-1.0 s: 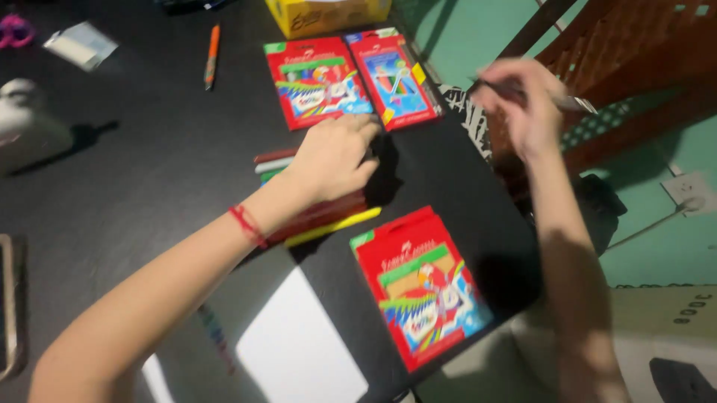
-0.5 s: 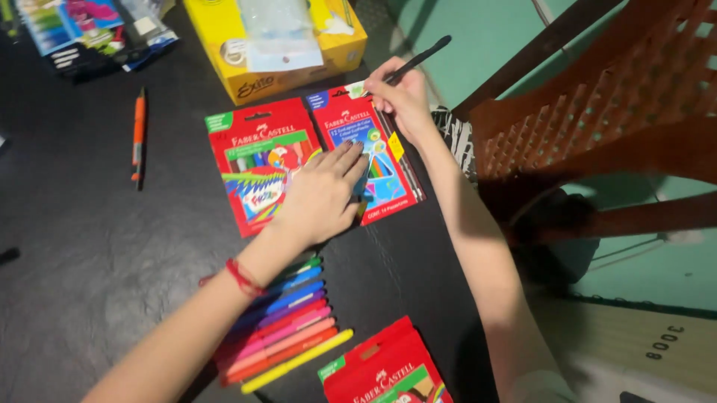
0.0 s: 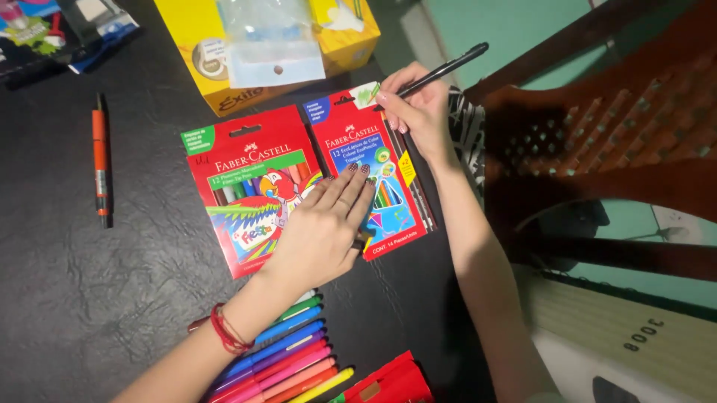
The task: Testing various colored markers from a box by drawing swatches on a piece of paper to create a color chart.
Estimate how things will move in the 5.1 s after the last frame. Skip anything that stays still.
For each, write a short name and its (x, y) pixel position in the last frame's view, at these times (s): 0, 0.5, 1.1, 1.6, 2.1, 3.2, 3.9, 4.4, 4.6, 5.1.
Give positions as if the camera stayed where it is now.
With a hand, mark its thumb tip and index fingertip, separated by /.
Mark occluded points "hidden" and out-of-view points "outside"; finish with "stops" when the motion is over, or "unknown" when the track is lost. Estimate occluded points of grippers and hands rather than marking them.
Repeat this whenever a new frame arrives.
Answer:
black felt-tip marker: (431, 76) (415, 85) (420, 83) (422, 81) (419, 83) (449, 89) outside outside outside outside
black marker cap: (361, 238) (362, 248) (365, 250) (365, 249) (366, 250) (331, 320) outside outside outside outside
empty red Faber-Castell marker box: (387, 386) (387, 386) (387, 386) (387, 386) (387, 386) (387, 386) (387, 386) outside (427, 370) (407, 393)
left hand: (361, 235)/(372, 188) (358, 242)/(372, 185) (359, 234)/(373, 184) (359, 233)/(372, 184) (357, 237)/(372, 184) (326, 315)/(322, 291) outside outside outside outside
right hand: (382, 95)/(389, 98) (362, 107)/(372, 113) (365, 102)/(378, 107) (368, 102)/(379, 106) (368, 96)/(378, 101) (401, 92)/(421, 87) outside outside outside outside

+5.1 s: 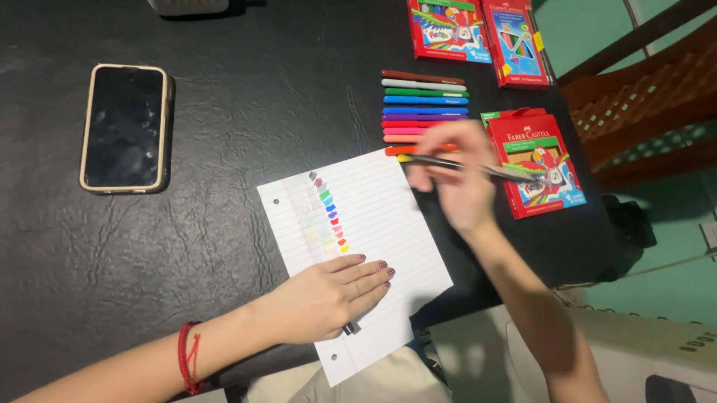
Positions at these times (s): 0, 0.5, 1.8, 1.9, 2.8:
black felt-tip marker: (470, 169) (379, 158) stops
right hand: (452, 145)/(437, 142) (335, 170)/(348, 163) (336, 175)/(352, 168) stops

